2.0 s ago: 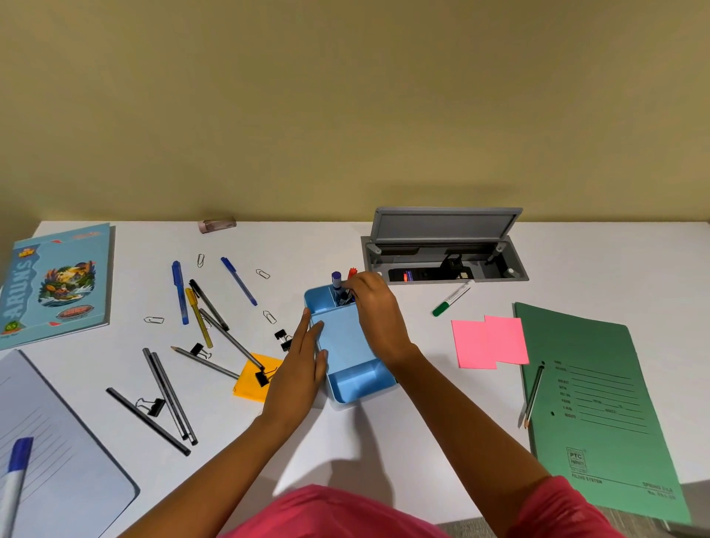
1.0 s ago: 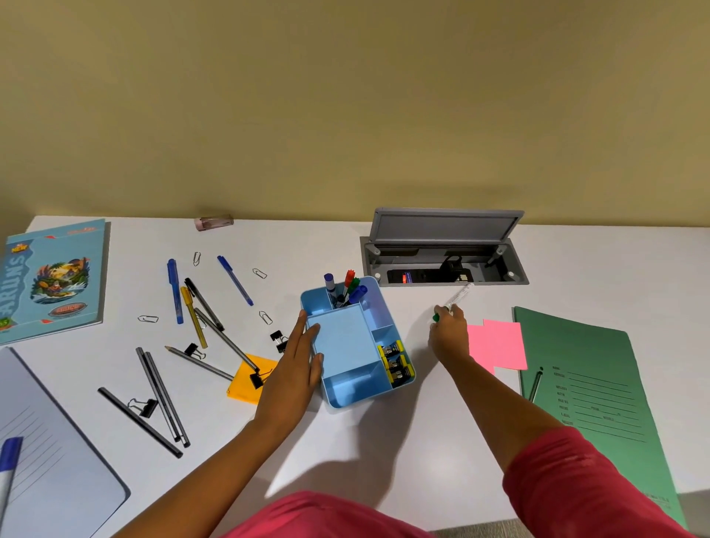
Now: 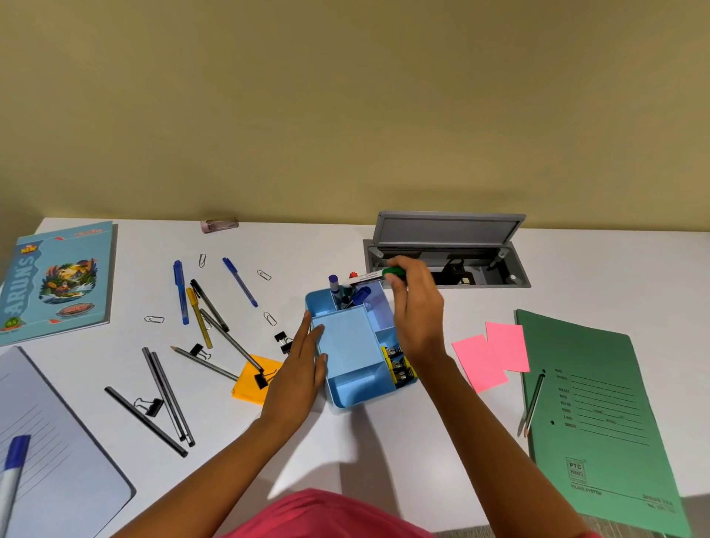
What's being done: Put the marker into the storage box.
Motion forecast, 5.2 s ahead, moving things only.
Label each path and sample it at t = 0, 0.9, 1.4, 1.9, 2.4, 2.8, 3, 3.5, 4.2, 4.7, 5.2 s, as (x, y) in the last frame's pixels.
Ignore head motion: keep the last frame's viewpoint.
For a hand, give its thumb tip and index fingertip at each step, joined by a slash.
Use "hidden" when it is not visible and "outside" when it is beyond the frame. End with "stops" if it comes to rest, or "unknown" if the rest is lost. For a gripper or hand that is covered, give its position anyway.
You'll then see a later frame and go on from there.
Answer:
white marker with green cap: (375, 275) hidden hidden hidden (339, 293) stops
white marker with blue cap: (11, 483) (11, 483) (11, 483) (11, 483) (11, 483) (20, 476) (22, 477) (141, 381) (353, 310) (376, 279) (363, 272)
left hand: (328, 352)/(324, 321) (320, 361)/(317, 327) (318, 364)/(312, 327) (316, 361)/(314, 331) (195, 423)/(203, 408) outside outside (123, 458)/(123, 451) (300, 376)/(294, 350) (319, 360)/(306, 339) (319, 359)/(310, 338)
right hand: (397, 274)/(392, 261) (351, 302)/(340, 272) (331, 313)/(332, 289) (324, 308)/(328, 287) (266, 353)/(258, 337) (253, 383)/(242, 374) (247, 389)/(241, 379) (246, 380)/(241, 368) (358, 300)/(355, 308) (379, 275)/(379, 278) (357, 261)/(362, 256)

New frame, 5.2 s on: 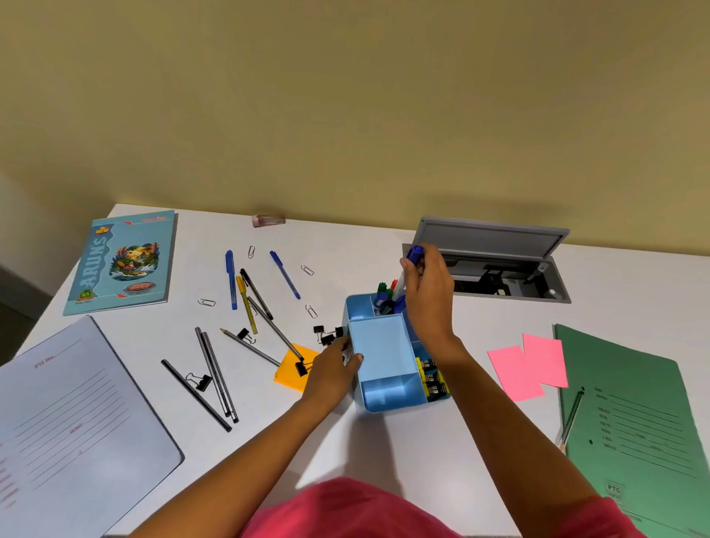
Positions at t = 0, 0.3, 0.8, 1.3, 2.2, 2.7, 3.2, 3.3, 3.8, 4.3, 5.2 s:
white marker with blue cap: (407, 272) (407, 273) (430, 277) (444, 281) (413, 292) (389, 299) (381, 292) (381, 292) (378, 294) (382, 297) (390, 303)
left hand: (360, 351)/(351, 331) (360, 351)/(351, 331) (378, 320)/(357, 282) (411, 307)/(402, 288) (402, 301)/(391, 273) (390, 310)/(385, 279) (377, 296)/(380, 282) (377, 298)/(381, 282) (373, 307)/(372, 283) (372, 309)/(367, 284) (362, 320)/(355, 285)
right hand: (406, 259)/(411, 255) (404, 263)/(406, 247) (444, 269)/(450, 252) (463, 274)/(470, 258) (416, 287)/(417, 274) (403, 297)/(402, 278) (379, 297)/(388, 282) (376, 297)/(389, 275) (374, 298)/(380, 283) (369, 304)/(378, 272) (390, 308)/(400, 280)

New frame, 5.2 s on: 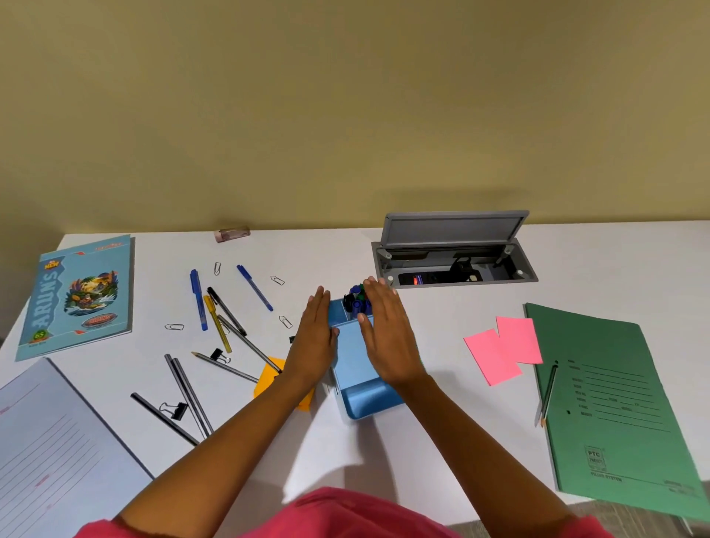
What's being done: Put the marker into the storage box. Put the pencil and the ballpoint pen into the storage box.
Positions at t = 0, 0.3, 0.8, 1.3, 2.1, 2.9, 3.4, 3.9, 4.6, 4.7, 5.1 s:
dark striped pencil: (548, 395) (548, 395) (550, 390) (533, 386) (358, 325) (325, 331) (282, 315) stops
gray striped pencil: (250, 344) (250, 344) (250, 344) (250, 344) (250, 344) (250, 344) (250, 344) (245, 340) (323, 296) (334, 287) (339, 285)
left hand: (336, 325)/(325, 291) (337, 340)/(314, 311) (341, 365)/(327, 338) (343, 365)/(328, 337) (345, 364)/(326, 338) (345, 364)/(325, 338) (332, 374)/(339, 380) (255, 418)/(266, 424) (199, 405)/(192, 402) (197, 406)/(183, 402) (196, 407)/(176, 410)
right hand: (361, 310)/(368, 280) (438, 343)/(438, 328) (529, 424)/(537, 402) (530, 411)/(527, 402) (372, 328)/(371, 320) (352, 316)/(334, 310) (305, 324)/(287, 316) (266, 363)/(272, 354) (301, 307)/(303, 311) (319, 294)/(322, 303) (328, 289)/(337, 296)

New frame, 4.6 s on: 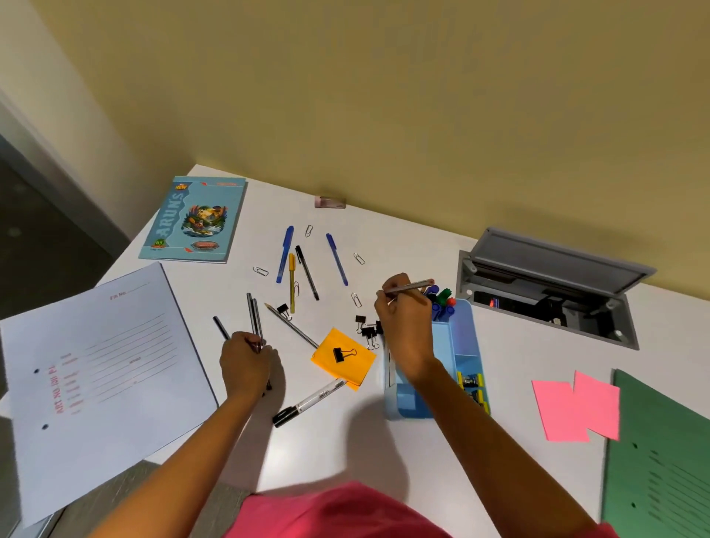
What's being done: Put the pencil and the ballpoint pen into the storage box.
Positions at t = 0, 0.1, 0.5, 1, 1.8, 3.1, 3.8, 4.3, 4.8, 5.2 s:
gray striped pencil: (406, 288) (420, 283) (424, 282) (410, 292) hidden (420, 289) (424, 288) (426, 287) (426, 287) hidden
pair of gray striped pencils: (256, 332) (257, 331) (257, 337) (259, 338) (276, 318) (353, 298) (393, 299) (443, 286) (451, 285) (437, 288)
left hand: (266, 347)/(260, 343) (263, 347)/(253, 339) (261, 348)/(245, 344) (267, 344)/(253, 351) (261, 342)/(258, 339) (352, 310)/(351, 316) (385, 314)/(386, 324) (372, 298)/(378, 275) (391, 308)/(418, 263) (376, 313)/(393, 279)
right hand: (384, 292)/(385, 296) (404, 286)/(404, 295) (414, 283)/(419, 293) (415, 275)/(422, 272) (409, 296)/(412, 285) (423, 285)/(427, 276) (413, 275)/(421, 264) (459, 261)/(457, 263) (458, 268)/(460, 266) (445, 269)/(450, 262)

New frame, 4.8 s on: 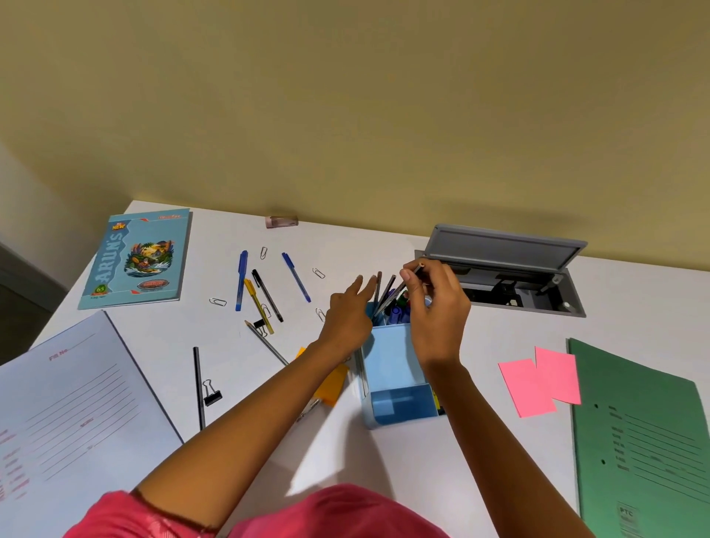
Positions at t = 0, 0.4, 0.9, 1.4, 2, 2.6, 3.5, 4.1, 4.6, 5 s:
pair of gray striped pencils: (398, 291) (387, 295) (376, 309) (374, 304) (374, 304) (374, 304) hidden hidden hidden hidden
black striped pencil: (200, 392) (200, 392) (200, 392) (194, 376) (205, 379) (342, 311) (379, 306) (388, 292) (388, 292) hidden
sharpened gray pencil: (267, 343) (267, 343) (267, 343) (267, 343) (267, 343) (267, 343) (268, 344) (272, 362) (331, 352) (376, 310)
left hand: (355, 318)/(374, 270) (341, 325)/(353, 289) (286, 362)/(298, 351) (234, 392)/(227, 390) (201, 408)/(190, 418) (321, 343)/(321, 342) (285, 345)/(270, 359) (278, 364)/(276, 377) (326, 366)/(321, 366) (271, 381)/(270, 386)
right hand: (409, 271)/(410, 268) (397, 273)/(402, 265) (393, 283)/(390, 280) (386, 306)/(386, 299) (340, 344)/(334, 340) (338, 304)/(341, 312) (401, 284)/(396, 288) (382, 309)/(379, 305) (342, 321)/(339, 323) (397, 284)/(392, 278)

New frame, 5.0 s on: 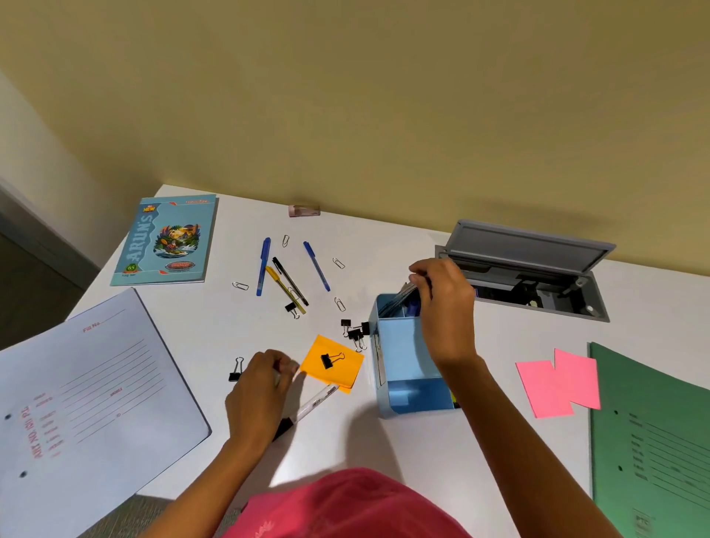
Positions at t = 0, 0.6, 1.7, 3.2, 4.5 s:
small translucent pink eraser case: (304, 210) (304, 210) (304, 210) (312, 224) (351, 322)
left hand: (290, 364)/(290, 369) (284, 384)/(286, 391) (307, 353)/(306, 361) (296, 235)/(298, 222) (350, 331)/(366, 329)
right hand: (419, 275)/(415, 269) (412, 296)/(398, 279) (401, 297)/(396, 290) (413, 277)/(414, 267) (360, 339)/(359, 321)

